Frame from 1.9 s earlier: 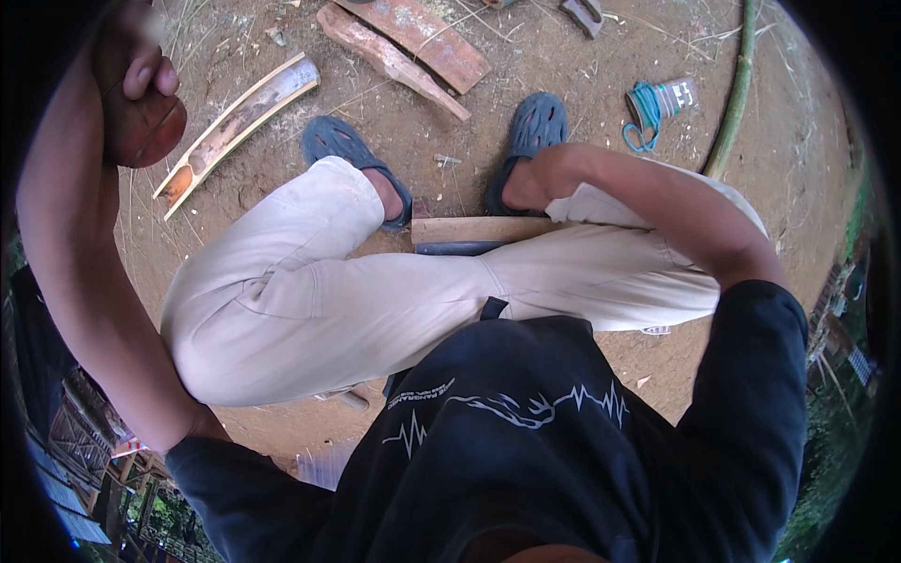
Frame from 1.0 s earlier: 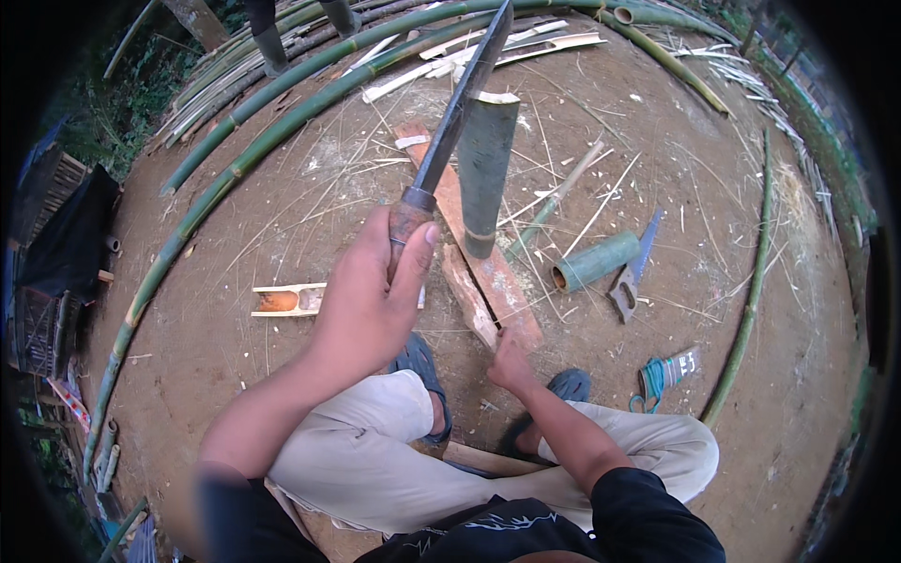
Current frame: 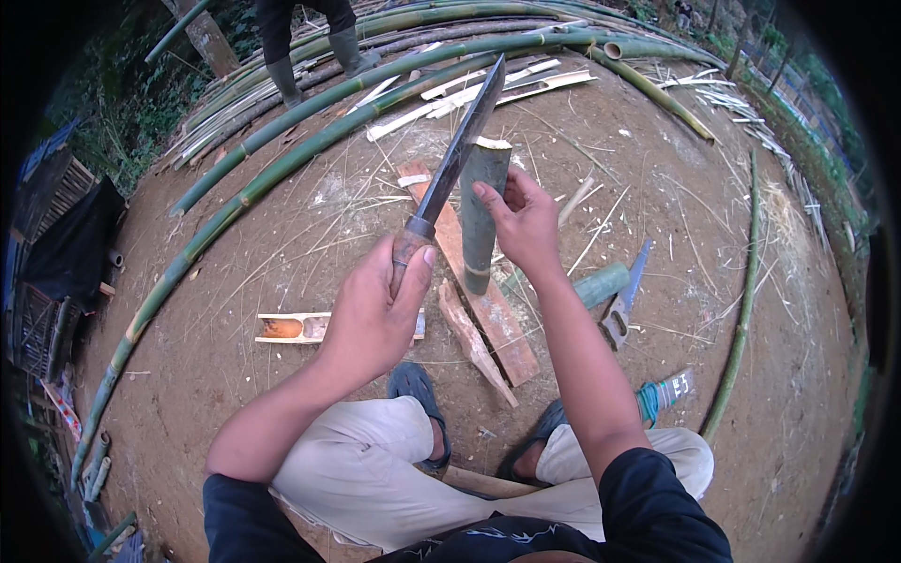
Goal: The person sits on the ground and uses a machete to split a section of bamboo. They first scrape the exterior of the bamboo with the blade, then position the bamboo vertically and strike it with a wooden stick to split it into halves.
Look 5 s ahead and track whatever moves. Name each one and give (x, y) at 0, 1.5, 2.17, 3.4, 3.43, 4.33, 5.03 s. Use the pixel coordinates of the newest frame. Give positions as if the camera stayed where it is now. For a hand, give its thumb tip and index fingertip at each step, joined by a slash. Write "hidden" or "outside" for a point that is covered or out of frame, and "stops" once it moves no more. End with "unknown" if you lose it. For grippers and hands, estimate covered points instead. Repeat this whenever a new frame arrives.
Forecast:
right hand: (477, 186)/(485, 174) (476, 190)/(484, 175) (477, 191)/(483, 177) (478, 192)/(483, 178) (478, 193)/(483, 179) (476, 193)/(484, 178) (490, 391)/(499, 371)

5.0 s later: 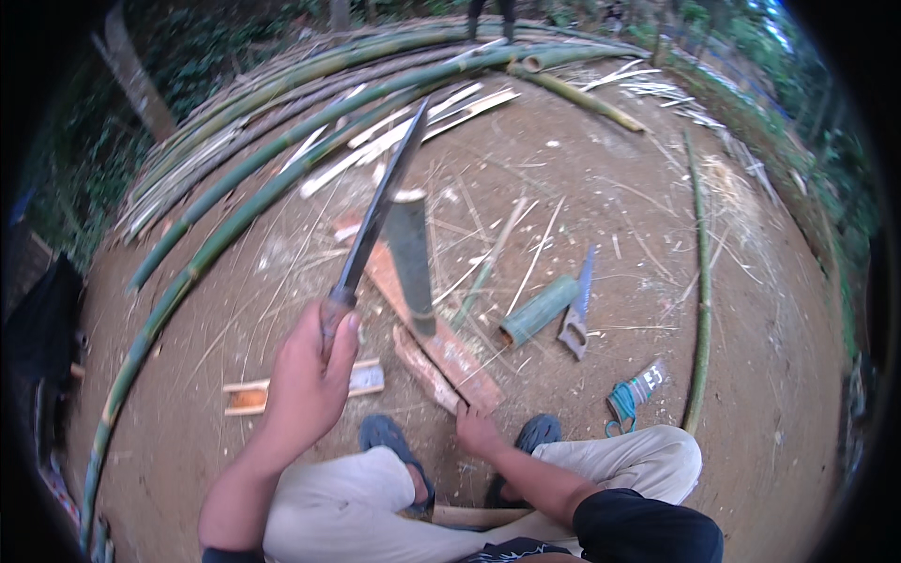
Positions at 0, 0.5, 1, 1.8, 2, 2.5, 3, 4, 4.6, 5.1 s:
machete with reddish wooden handle: (367, 236) (367, 243) (363, 251) (378, 274) (386, 272) (373, 302) (399, 312) (405, 341) (397, 344) (400, 337)
thick wooden stick: (427, 373) (438, 385) (829, 218) (595, 82) (757, 146) (467, 206) (497, 294) (470, 335) (476, 356) (476, 356)
wide green bamboo half-section: (411, 259) (411, 259) (403, 240) (412, 247) (423, 243) (402, 237) (442, 229) (348, 366) (333, 368) (319, 351)
narrow bamboo strip: hidden hidden hidden hidden hidden hidden (450, 243) (364, 413) (367, 413) (384, 406)
left hand: (354, 321)/(345, 329) (356, 321)/(341, 329) (364, 320)/(346, 328) (371, 327)/(352, 336) (378, 328)/(358, 338) (367, 340)/(350, 346) (393, 344)/(373, 344) (390, 361)/(390, 352) (390, 360)/(385, 362) (385, 336)/(379, 359)
right hand: (458, 424)/(463, 403) (467, 431)/(486, 436) (826, 291)/(792, 252) (610, 213)/(607, 224) (686, 163)/(663, 165) (501, 277)/(526, 280) (506, 331)/(528, 329) (481, 379)/(503, 391) (381, 414)/(383, 427) (388, 388)/(386, 396)

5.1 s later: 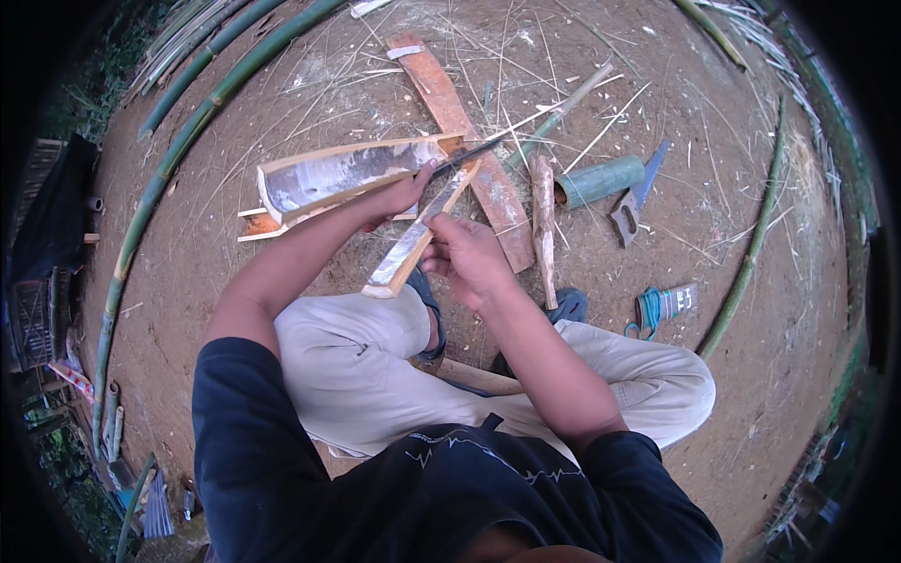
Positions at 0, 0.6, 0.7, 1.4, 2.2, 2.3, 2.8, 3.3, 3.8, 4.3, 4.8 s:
machete with reddish wooden handle: (448, 166) (442, 163) (441, 163) (483, 140) (502, 181) (501, 177) (524, 149) (501, 113) (492, 124) (449, 150) (427, 163)
wide green bamboo half-section: (352, 172) (342, 136) (344, 136) (437, 67) (576, 188) (575, 175) (531, 69) (397, 58) (406, 61) (366, 60) (371, 62)
narrow bamboo strip: (420, 236) (584, 217) (588, 210) (601, 186) (544, 277) (539, 271) (517, 215) (517, 173) stops
left hand: (432, 162)/(418, 186) (416, 141)/(408, 181) (414, 141)/(409, 179) (471, 128)/(449, 136) (499, 166)/(542, 140) (500, 156)/(538, 129) (473, 104)/(476, 89) (415, 76)/(404, 83) (424, 75)/(418, 85) (401, 77)/(388, 88) (400, 77)/(391, 91)
right hand: (428, 217)/(422, 226) (609, 213)/(585, 222) (615, 209)/(589, 217) (466, 158)/(455, 174) (476, 211)/(476, 215) (473, 207)/(473, 213) (489, 214)/(480, 204) (480, 186)/(460, 196) (452, 197)/(445, 210) (402, 213)/(401, 220) (398, 218)/(403, 224)

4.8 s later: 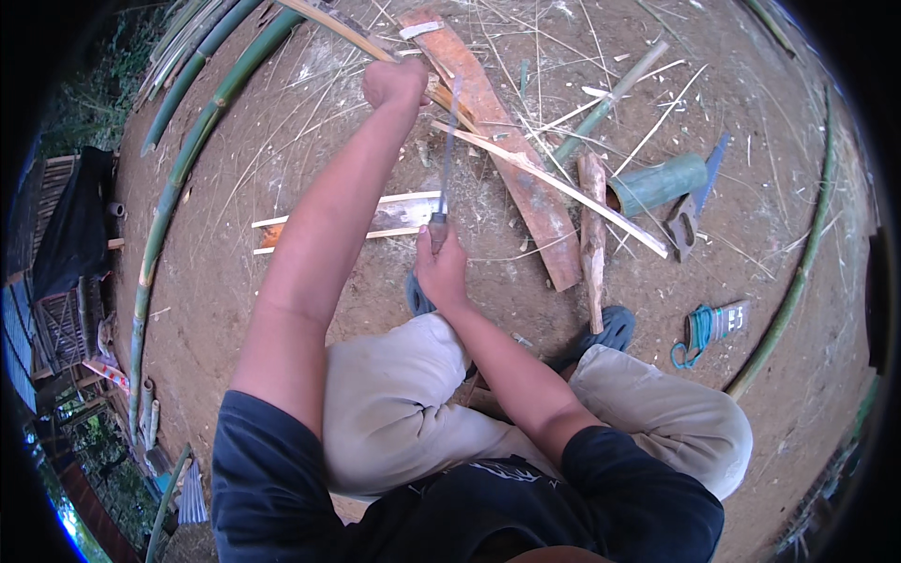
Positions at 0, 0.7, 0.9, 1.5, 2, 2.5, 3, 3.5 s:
machete with reddish wooden handle: (443, 190) (466, 233) (442, 228) (462, 238) (442, 266) stops
wide green bamboo half-section: (372, 48) (359, 18) (356, 19) (290, 19) (320, 69) (302, 61) (293, 64) (526, 6)
narrow bamboo strip: (555, 182) (555, 182) (555, 182) (555, 182) (514, 155) (467, 69) (328, 138) (328, 138)
left hand: (411, 63)/(402, 80) (359, 11)/(357, 23) (366, 17)/(364, 34) (335, 27)/(333, 41) (348, 86)/(343, 99) (343, 90)/(340, 105) (341, 93)/(339, 97) (523, 136)/(506, 118)
right hand: (422, 233)/(428, 237) (456, 262)/(463, 270) (444, 267)/(451, 270) (464, 269)/(479, 276) (573, 201)/(576, 179) (532, 143)/(533, 135) (434, 191)/(447, 167) (486, 95)/(520, 67)

